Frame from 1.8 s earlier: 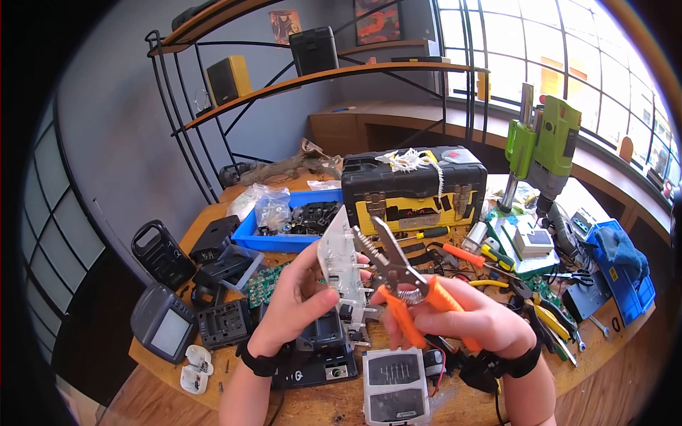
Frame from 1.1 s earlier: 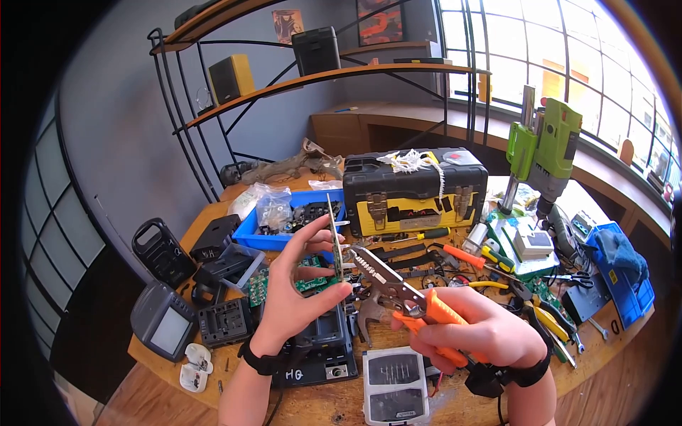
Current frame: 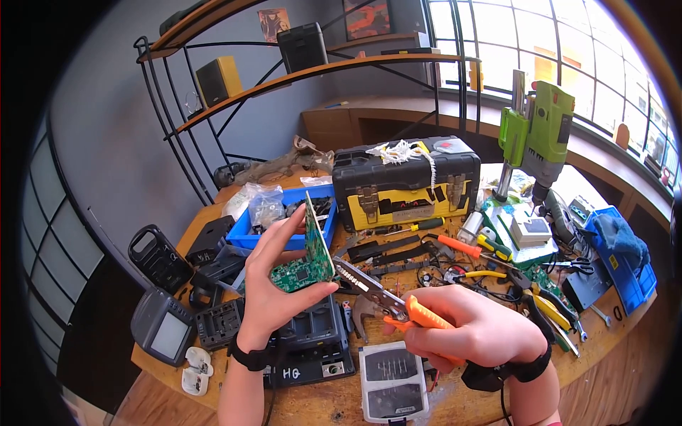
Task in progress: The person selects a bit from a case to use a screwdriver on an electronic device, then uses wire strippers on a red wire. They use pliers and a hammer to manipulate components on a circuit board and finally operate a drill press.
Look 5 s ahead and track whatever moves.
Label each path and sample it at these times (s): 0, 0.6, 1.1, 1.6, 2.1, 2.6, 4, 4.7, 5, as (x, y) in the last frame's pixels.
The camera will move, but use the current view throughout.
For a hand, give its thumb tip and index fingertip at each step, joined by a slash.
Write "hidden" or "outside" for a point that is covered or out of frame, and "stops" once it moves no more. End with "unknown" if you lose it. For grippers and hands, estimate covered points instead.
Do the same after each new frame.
orange-handled wire strippers: (395, 307) (390, 299) (388, 274) (391, 269) (398, 285) (393, 291) (426, 241) (393, 265) (395, 256)
white and green circuit board: (318, 241) (319, 238) (321, 286) (322, 284) (326, 276) (314, 292) (361, 273) (282, 278) (268, 266)
left hand: (337, 285)/(303, 205) (338, 280)/(307, 208) (326, 264)/(338, 260) (314, 253)/(343, 270) (321, 261)/(334, 245) (287, 247)/(347, 267) (330, 303)/(359, 247) (323, 323)/(312, 220) (262, 302)/(298, 212)
right hand: (404, 339)/(399, 339) (400, 331)/(395, 327) (396, 301)/(409, 276) (401, 293)/(412, 268) (402, 316)/(391, 311) (408, 320)/(396, 331) (419, 272)/(394, 256) (388, 305)/(377, 286) (404, 289)/(409, 232)

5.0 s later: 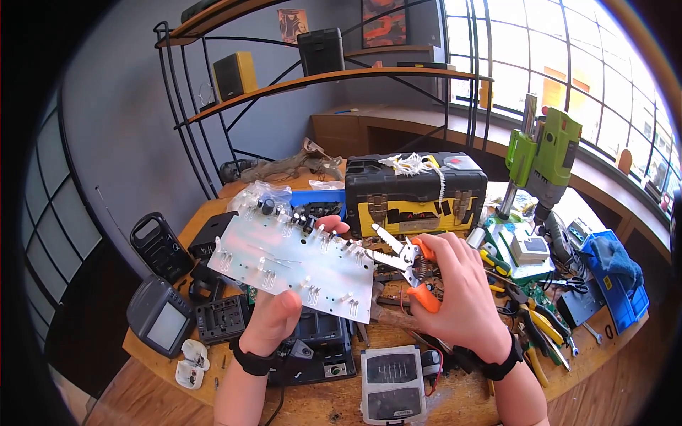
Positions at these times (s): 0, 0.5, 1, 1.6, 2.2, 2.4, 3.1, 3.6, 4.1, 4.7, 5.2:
orange-handled wire strippers: (409, 263) (402, 274) (398, 276) (403, 271) (399, 271) (409, 269) (397, 279) (399, 272) (397, 284) (394, 283) (410, 273)
white and green circuit board: (293, 263) (299, 267) (301, 268) (304, 272) (300, 271) (283, 268) (285, 279) (287, 274) (295, 280) (300, 282) (289, 277)
left hand: (292, 297)/(321, 214) (283, 292)/(324, 216) (294, 297)/(326, 218) (297, 304)/(329, 222) (296, 309)/(330, 221) (261, 294)/(324, 214) (287, 318)/(323, 217) (294, 311)/(323, 210) (309, 323)/(334, 217) (323, 329)/(339, 224) (307, 324)/(322, 215)
right hand: (415, 295)/(424, 241) (418, 296)/(418, 249) (418, 299)/(415, 251) (418, 291)/(420, 243) (412, 296)/(415, 241) (421, 295)/(424, 243) (415, 307)/(419, 254) (415, 302)/(422, 245) (416, 303)/(415, 252) (422, 293)/(415, 255) (430, 285)/(432, 248)

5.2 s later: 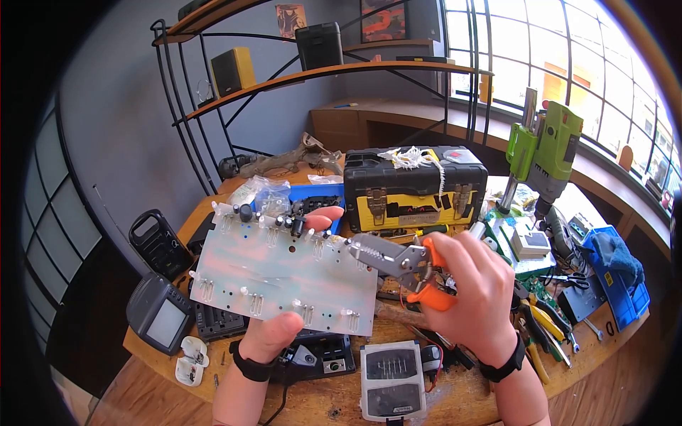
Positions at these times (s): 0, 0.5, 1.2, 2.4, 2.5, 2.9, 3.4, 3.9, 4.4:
orange-handled wire strippers: (409, 267) (406, 269) (408, 270) (409, 275) (408, 275) (407, 270) (445, 271) (429, 287) (438, 310)
white and green circuit board: (285, 272) (276, 273) (276, 274) (277, 274) (276, 276) (276, 273) (267, 258) (282, 254) (292, 257)
left hand: (301, 320)/(318, 208) (283, 321)/(309, 201) (284, 324)/(311, 204) (283, 324)/(313, 211) (282, 325)/(314, 212) (287, 318)/(312, 209) (262, 283)/(288, 197) (262, 273)/(286, 201) (278, 274)/(298, 208)
right hand: (429, 280)/(431, 242) (423, 286)/(432, 245) (434, 275)/(437, 241) (442, 279)/(436, 256) (438, 277)/(437, 256) (437, 273)/(437, 242) (461, 292)/(466, 263) (426, 307)/(437, 280) (425, 291)/(440, 277)

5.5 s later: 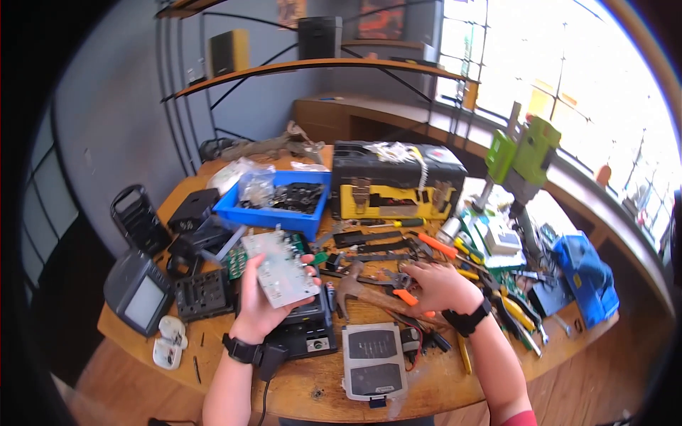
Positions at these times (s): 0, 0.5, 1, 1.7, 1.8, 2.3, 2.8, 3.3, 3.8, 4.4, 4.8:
orange-handled wire strippers: (404, 283) (409, 274) (426, 250) (412, 254) (414, 254) (437, 212) (462, 148) (417, 204) (392, 234) (397, 228) (401, 226)
white and green circuit board: (280, 268) (268, 271) (273, 274) (280, 276) (279, 276) (287, 268) (284, 261) (297, 260) (270, 261) stops
red wire: hidden hidden hidden hidden hidden (412, 237) (428, 192) (373, 239) (360, 246) stops
left hand: (258, 250)/(307, 255) (266, 256)/(307, 258) (264, 254)/(312, 257) (274, 255)/(315, 262) (273, 256)/(313, 263) (290, 248)/(306, 257) (292, 278)/(268, 249) (296, 281)/(274, 248) (367, 238)/(367, 234) (357, 237)/(356, 237) (358, 238)/(361, 230)
right hand: (408, 313)/(406, 266) (418, 304)/(424, 265) (434, 268)/(439, 248) (404, 286)/(417, 278) (407, 285)/(421, 275) (441, 231)/(447, 224) (451, 167)/(459, 158) (420, 220)/(430, 204) (399, 251)/(412, 227) (410, 256)/(410, 209) (414, 250)/(421, 199)

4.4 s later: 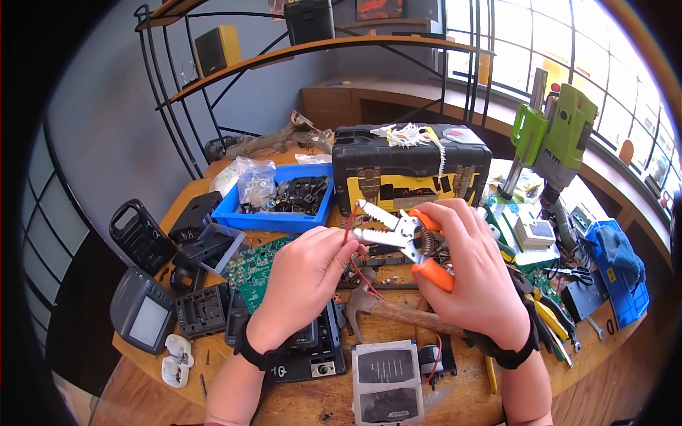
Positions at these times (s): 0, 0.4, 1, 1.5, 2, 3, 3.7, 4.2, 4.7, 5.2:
orange-handled wire strippers: (409, 237) (413, 237) (414, 257) (414, 256) (409, 261) (404, 265) (396, 286) (403, 253) (498, 192) (457, 232)
red wire: (355, 259) (358, 261) (370, 273) (369, 274) (370, 278) (366, 282) (356, 280) (369, 255) (381, 297) (369, 276)
left hand: (358, 251)/(358, 249) (358, 253)/(363, 242) (350, 265)/(360, 245) (349, 262)/(356, 245) (352, 272)/(365, 254) (370, 281)/(367, 274) (354, 282)/(350, 278) (366, 262)/(352, 305) (378, 290)/(366, 329) (374, 286)/(387, 301)
right hand: (427, 272)/(424, 212) (432, 266)/(439, 201) (433, 264)/(446, 219) (427, 265)/(443, 218) (427, 267)/(443, 221) (424, 282)/(425, 244) (395, 321)/(387, 326) (424, 268)/(428, 243) (487, 213)/(487, 196) (463, 256)/(464, 239)

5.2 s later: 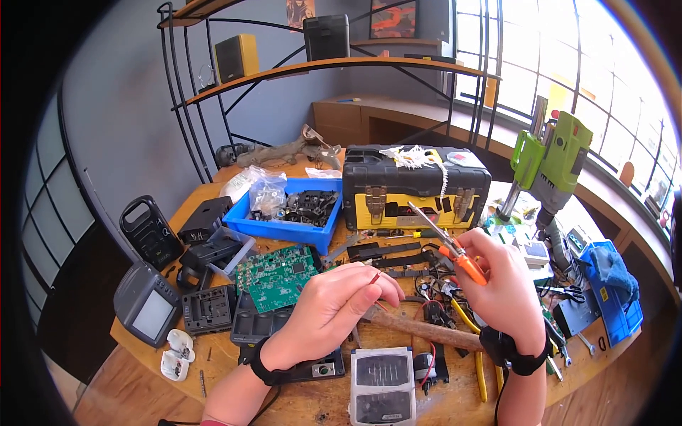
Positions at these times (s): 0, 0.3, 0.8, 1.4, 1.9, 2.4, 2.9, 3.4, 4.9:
orange-handled wire strippers: (453, 247) (438, 269) (429, 252) (451, 241) (428, 247) (408, 263) (401, 267) (430, 250) (402, 292)
red wire: (375, 279) (373, 277) (375, 273) (373, 268) (377, 277) (370, 269) (371, 274) (371, 265) (375, 277)
left hand: (380, 286)/(389, 303) (378, 283)/(386, 302) (379, 279)/(384, 297) (375, 277)/(375, 294) (380, 284)/(375, 297) (372, 275)/(365, 313) (375, 279)/(360, 325) (372, 274)/(369, 309) (373, 285)/(376, 302)
right hand: (457, 269)/(459, 253) (449, 284)/(451, 258) (449, 275)/(447, 227) (463, 262)/(470, 226) (449, 266)/(448, 220) (443, 274)/(428, 232) (437, 276)/(423, 236) (438, 281)/(440, 235) (401, 319)/(392, 294)

